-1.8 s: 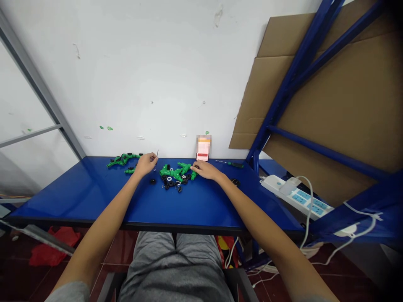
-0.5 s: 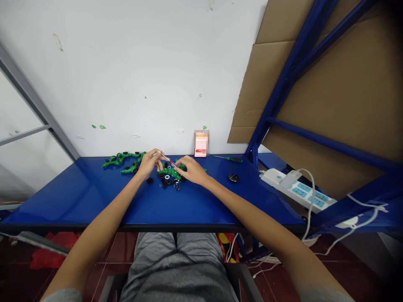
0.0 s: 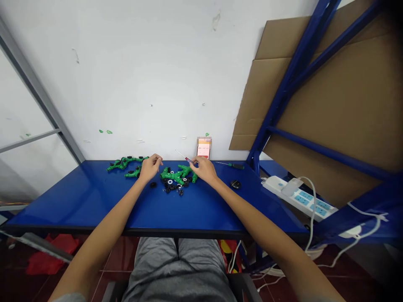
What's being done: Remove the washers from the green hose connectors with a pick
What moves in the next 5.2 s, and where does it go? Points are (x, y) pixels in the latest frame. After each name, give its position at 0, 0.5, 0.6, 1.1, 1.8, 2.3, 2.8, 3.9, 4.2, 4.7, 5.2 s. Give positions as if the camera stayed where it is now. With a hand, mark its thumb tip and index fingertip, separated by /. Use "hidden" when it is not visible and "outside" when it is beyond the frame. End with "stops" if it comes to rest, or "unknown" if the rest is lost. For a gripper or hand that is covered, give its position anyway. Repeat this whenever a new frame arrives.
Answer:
small red-handled pick: (188, 160) (194, 146) (193, 147) (189, 151) stops
left hand: (161, 159)/(162, 161) (164, 162)/(165, 164) (163, 162)/(165, 165) (166, 164)/(167, 167) stops
right hand: (191, 164)/(192, 165) (198, 151)/(198, 152) (198, 152)/(198, 152) (189, 155)/(190, 155) (184, 151)/(185, 152) stops

